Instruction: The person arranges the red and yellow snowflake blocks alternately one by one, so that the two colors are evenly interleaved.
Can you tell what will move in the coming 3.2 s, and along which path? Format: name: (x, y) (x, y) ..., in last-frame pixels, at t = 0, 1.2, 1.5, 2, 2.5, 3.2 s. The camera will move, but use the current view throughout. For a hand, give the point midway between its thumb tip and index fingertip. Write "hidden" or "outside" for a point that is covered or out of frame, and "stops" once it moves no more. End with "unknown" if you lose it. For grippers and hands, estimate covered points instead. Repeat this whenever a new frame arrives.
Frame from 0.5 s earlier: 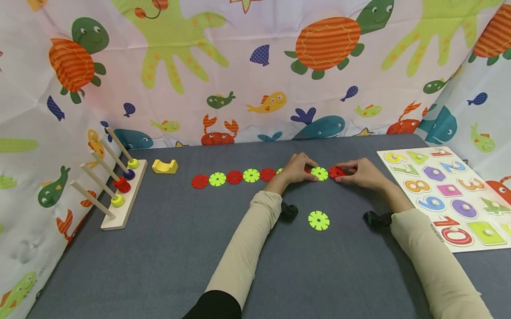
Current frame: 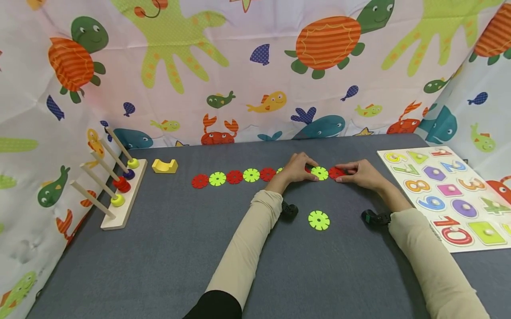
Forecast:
yellow-green snowflake block: (319, 221) (319, 220) (319, 220) (319, 221) (329, 210) (356, 171)
left hand: (319, 172) (335, 171) stops
right hand: (336, 173) (321, 218) (320, 220) (320, 221) (329, 209) (354, 171)

